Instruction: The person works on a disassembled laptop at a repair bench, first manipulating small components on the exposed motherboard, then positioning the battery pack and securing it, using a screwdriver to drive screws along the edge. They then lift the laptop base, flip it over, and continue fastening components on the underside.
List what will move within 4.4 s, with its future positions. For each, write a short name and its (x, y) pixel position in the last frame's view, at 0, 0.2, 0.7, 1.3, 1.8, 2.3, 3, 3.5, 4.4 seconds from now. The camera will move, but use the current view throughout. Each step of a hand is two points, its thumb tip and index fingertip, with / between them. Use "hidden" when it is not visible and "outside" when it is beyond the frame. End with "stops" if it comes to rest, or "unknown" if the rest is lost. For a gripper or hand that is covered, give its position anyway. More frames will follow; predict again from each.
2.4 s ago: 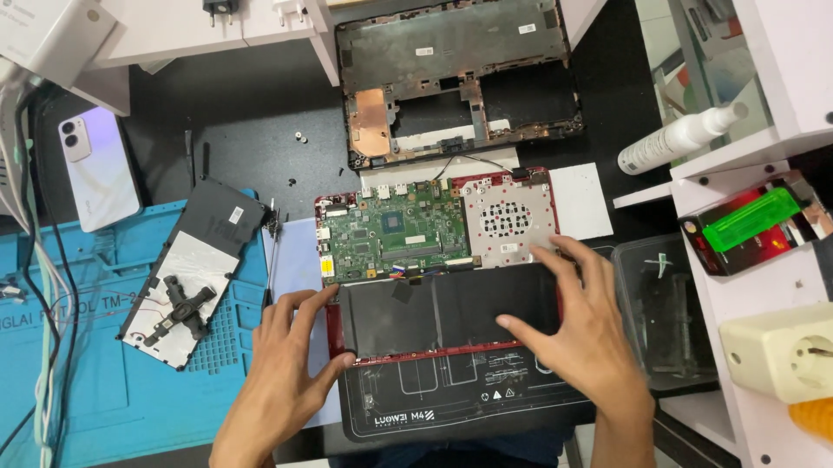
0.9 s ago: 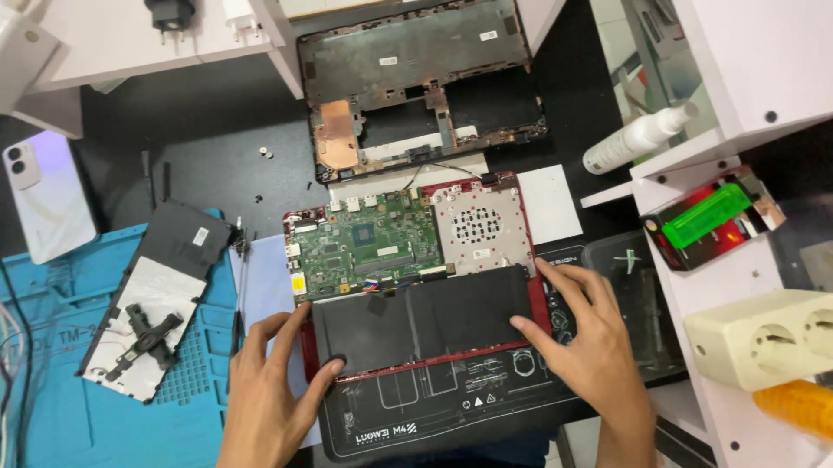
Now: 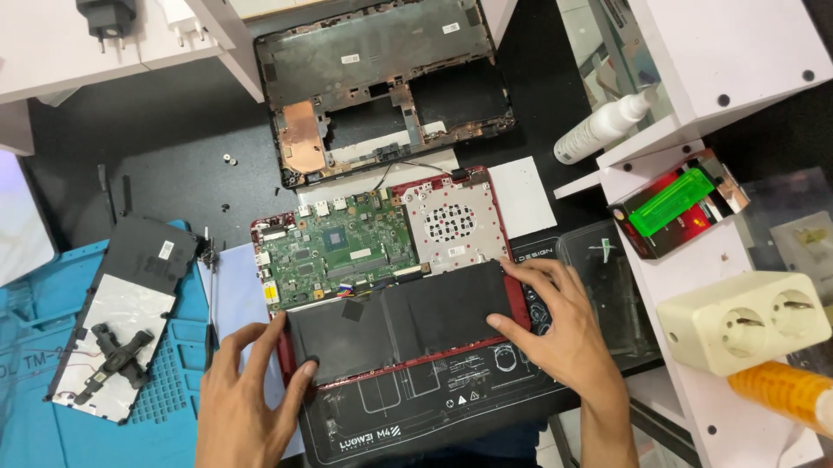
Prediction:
left hand: (309, 370)/(278, 318) (311, 369)/(279, 311) (308, 370)/(289, 321) (334, 332)/(325, 303) (335, 331)/(324, 302) (334, 329)/(324, 303) (332, 326)/(325, 308) (336, 338)/(325, 307) (343, 341)/(325, 308)
right hand: (492, 324)/(506, 264) (484, 320)/(503, 256) (345, 309)/(343, 285) (352, 302)/(345, 291) (355, 302)/(353, 292) (354, 299)/(354, 293) (351, 299)/(353, 293) (351, 297)/(353, 292) (355, 317)/(359, 305)

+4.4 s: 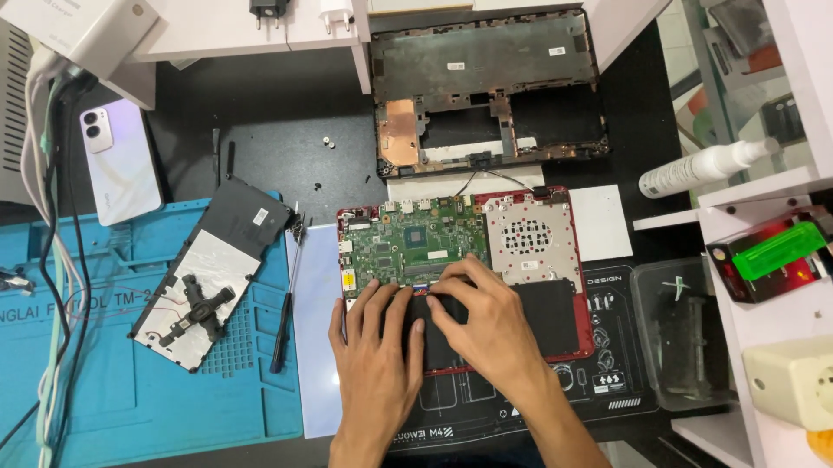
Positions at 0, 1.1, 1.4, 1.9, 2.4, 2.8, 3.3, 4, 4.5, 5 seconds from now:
black-handled screwdriver with screws clinging to its tip: (289, 291) (289, 291) (289, 291) (289, 291) (289, 291) (286, 286) (366, 296) (434, 213) (430, 215) (405, 205)
left hand: (417, 325)/(406, 290) (418, 326)/(409, 289) (407, 334)/(401, 308) (374, 356)/(353, 321) (372, 346)/(359, 316) (287, 316)/(272, 309) (343, 314)/(342, 298) (396, 211)/(400, 206) (393, 212)/(400, 208) (375, 205)/(378, 200)
right hand: (433, 305)/(437, 293) (435, 312)/(429, 288) (436, 311)/(430, 287) (396, 377)/(400, 304) (391, 382)/(388, 307) (392, 378)/(389, 312) (476, 276)/(473, 226) (497, 243)/(500, 223) (501, 237)/(498, 222) (483, 222)/(479, 210)

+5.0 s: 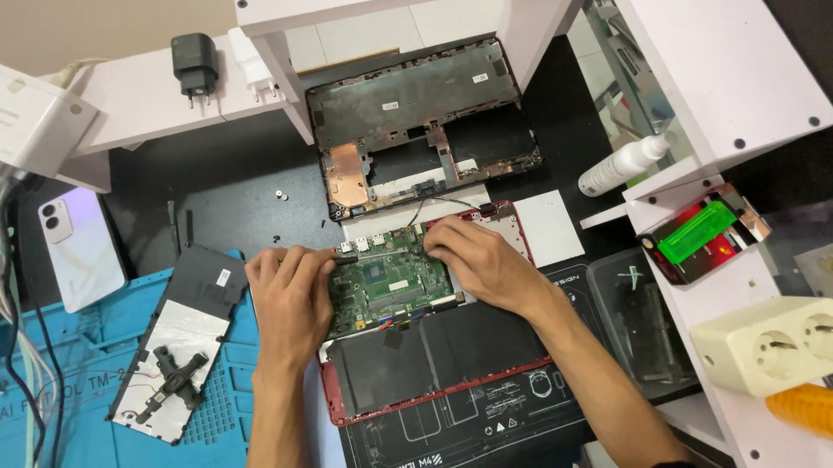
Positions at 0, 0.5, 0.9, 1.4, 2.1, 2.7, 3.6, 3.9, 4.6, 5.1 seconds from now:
black-handled screwdriver with screws clinging to its tip: (354, 260) (364, 261) (367, 259) (366, 259) (366, 258) (355, 252) (356, 256) (356, 256) (260, 345) (243, 382)
left hand: (331, 261)/(332, 256) (336, 264)/(338, 255) (338, 266)/(340, 255) (339, 265)/(340, 255) (339, 264)/(339, 253) (327, 259)/(328, 251) (322, 264)/(328, 250) (325, 266)/(328, 250) (185, 400)/(233, 344) (214, 429)/(233, 370)
right hand: (437, 259)/(431, 249) (441, 250)/(442, 242) (445, 256)/(437, 245) (442, 251)/(446, 243) (439, 258)/(440, 248) (451, 241)/(451, 232) (448, 242)/(451, 234) (447, 242)/(449, 235) (394, 345)/(387, 281) (369, 425)/(339, 369)

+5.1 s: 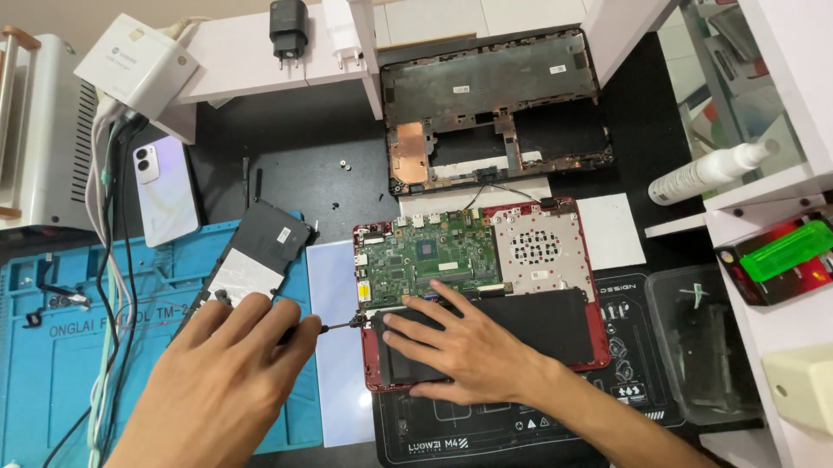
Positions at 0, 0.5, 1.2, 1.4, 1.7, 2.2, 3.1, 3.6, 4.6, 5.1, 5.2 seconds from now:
black-handled screwdriver with screws clinging to its tip: (312, 331) (323, 337) (336, 340) (338, 338) (337, 340) (334, 338) (326, 335) (328, 336) (322, 336) (323, 334) (316, 335)
left hand: (280, 371)/(302, 321) (328, 363)/(282, 350) (333, 367)/(316, 354) (341, 369)/(330, 344) (343, 379)/(329, 355) (329, 375)/(334, 333) (315, 355)/(293, 344) (332, 364)/(304, 351) (292, 366)/(288, 332) (318, 361)/(298, 338) (319, 360)/(282, 337)

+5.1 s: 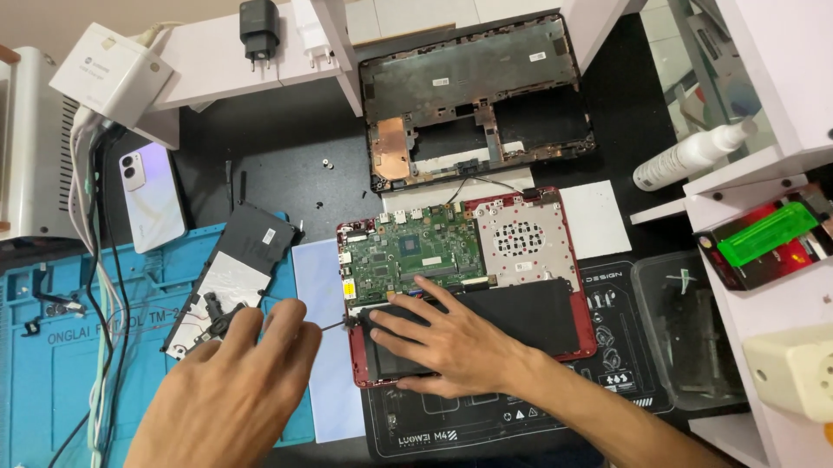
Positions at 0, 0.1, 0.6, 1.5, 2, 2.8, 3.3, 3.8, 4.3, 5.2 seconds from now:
black-handled screwdriver with screws clinging to its tip: (310, 334) (304, 335) (298, 346) (333, 357) (332, 351) (344, 346) (345, 344) (341, 338) stops
left hand: (304, 361)/(285, 338) (307, 360)/(271, 338) (257, 381)/(237, 354) (294, 370)/(281, 356) (293, 368)/(279, 352) (314, 366)/(294, 354) (316, 365)/(294, 350) (308, 358)/(285, 344) (304, 365)/(282, 353) (303, 358)/(282, 346)
right hand: (399, 391)/(378, 337) (399, 392)/(379, 339) (410, 334)/(407, 306) (437, 330)/(442, 327) (423, 350)/(438, 329) (425, 336)/(431, 329) (425, 335)/(432, 324) (434, 324)/(444, 317) (469, 291)/(463, 295) (463, 292)/(462, 295)

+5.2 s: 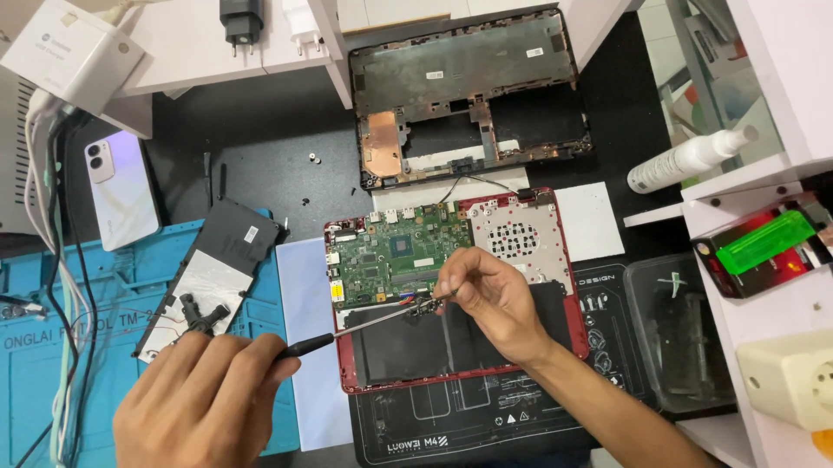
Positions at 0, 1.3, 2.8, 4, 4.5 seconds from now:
black-handled screwdriver with screws clinging to its tip: (332, 337) (351, 333) (352, 325) stops
left hand: (290, 359)/(267, 347) (315, 356)/(295, 354) (322, 347)/(299, 338) stops
right hand: (458, 288)/(456, 290) (450, 301)/(453, 290) (447, 299)/(447, 287) (438, 293)/(448, 282) (443, 288)/(453, 260)

